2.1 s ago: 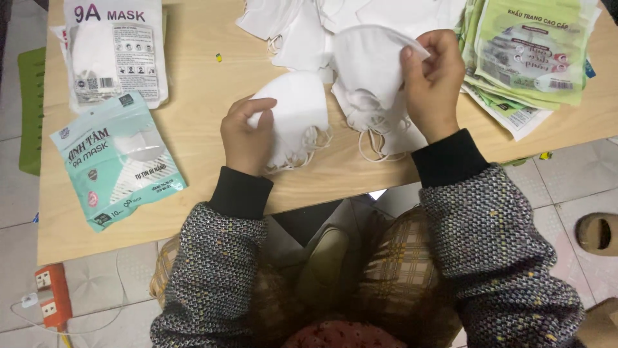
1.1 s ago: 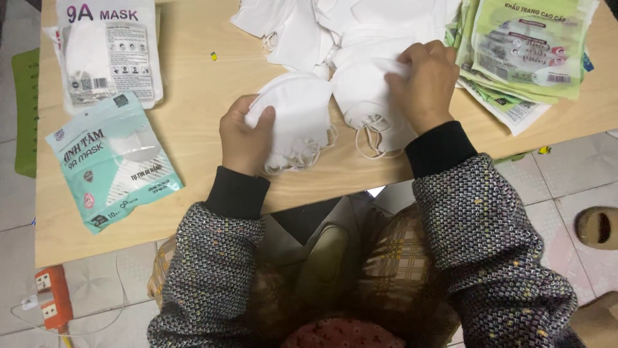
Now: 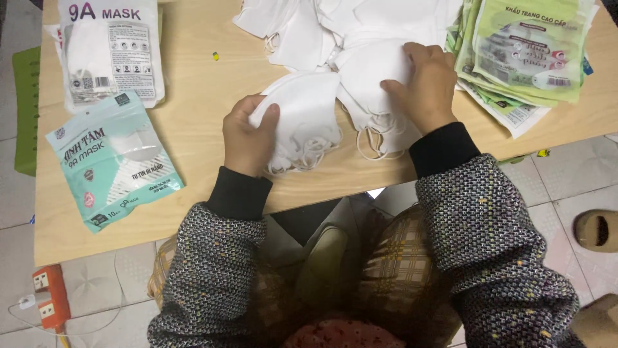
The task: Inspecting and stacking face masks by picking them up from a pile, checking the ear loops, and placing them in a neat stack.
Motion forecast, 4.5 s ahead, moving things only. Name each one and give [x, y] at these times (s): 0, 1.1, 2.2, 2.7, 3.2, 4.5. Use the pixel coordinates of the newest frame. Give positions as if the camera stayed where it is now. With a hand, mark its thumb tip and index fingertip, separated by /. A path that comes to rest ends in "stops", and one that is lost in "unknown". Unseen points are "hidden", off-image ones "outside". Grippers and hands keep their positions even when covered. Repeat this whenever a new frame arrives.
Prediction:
stack of white face masks: [299, 118] [297, 121] [303, 131] [303, 122] [310, 114] [302, 113]
white folded face mask: [373, 75] [301, 110] hidden hidden hidden hidden
white folded face mask: hidden [374, 69] [324, 100] [305, 106] hidden hidden
left hand: [273, 105]/[273, 103] [275, 101]/[274, 100] [281, 98]/[286, 99] [272, 106]/[273, 97] [320, 170]/[303, 97] [305, 109]/[267, 67]
right hand: [384, 82]/[408, 47] [338, 103]/[332, 87] [367, 76]/[368, 69] [311, 122]/[336, 62] [320, 135]/[319, 104] [296, 145]/[314, 75]

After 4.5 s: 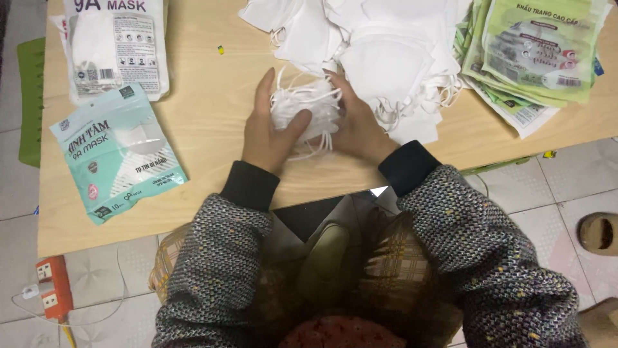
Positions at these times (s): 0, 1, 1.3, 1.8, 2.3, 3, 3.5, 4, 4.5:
stack of white face masks: [306, 110] [310, 116] [319, 117] [324, 116] [314, 115] [309, 116] [304, 116] stops
left hand: [310, 106]/[271, 63] [306, 109]/[288, 76] [345, 174]/[303, 70] [320, 116]/[302, 93] [314, 106]/[276, 75] [278, 80]/[298, 88] [269, 82]/[303, 92] [270, 82]/[299, 91] [266, 83]/[301, 87]
right hand: [300, 143]/[319, 72] [304, 136]/[316, 95] [328, 137]/[319, 103] [341, 116]/[360, 48] [338, 121]/[333, 89] [344, 106]/[329, 86] [337, 113]/[329, 104] [332, 115]/[327, 96] [334, 113]/[341, 50]

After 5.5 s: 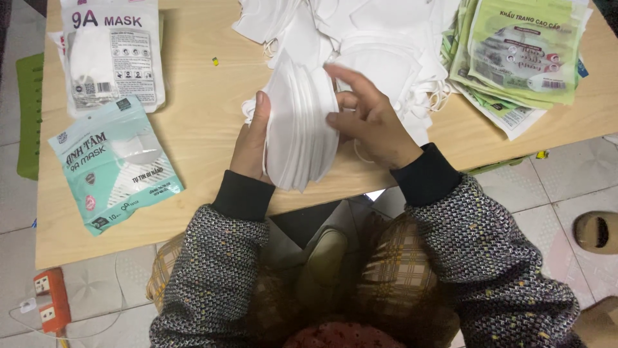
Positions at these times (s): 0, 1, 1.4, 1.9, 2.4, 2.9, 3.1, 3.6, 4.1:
right hand: [326, 115]/[324, 69] [329, 113]/[319, 94] [327, 114]/[320, 85] [327, 117]/[319, 94] [326, 115]/[317, 83] [325, 118]/[321, 84] [326, 114]/[317, 87] stops

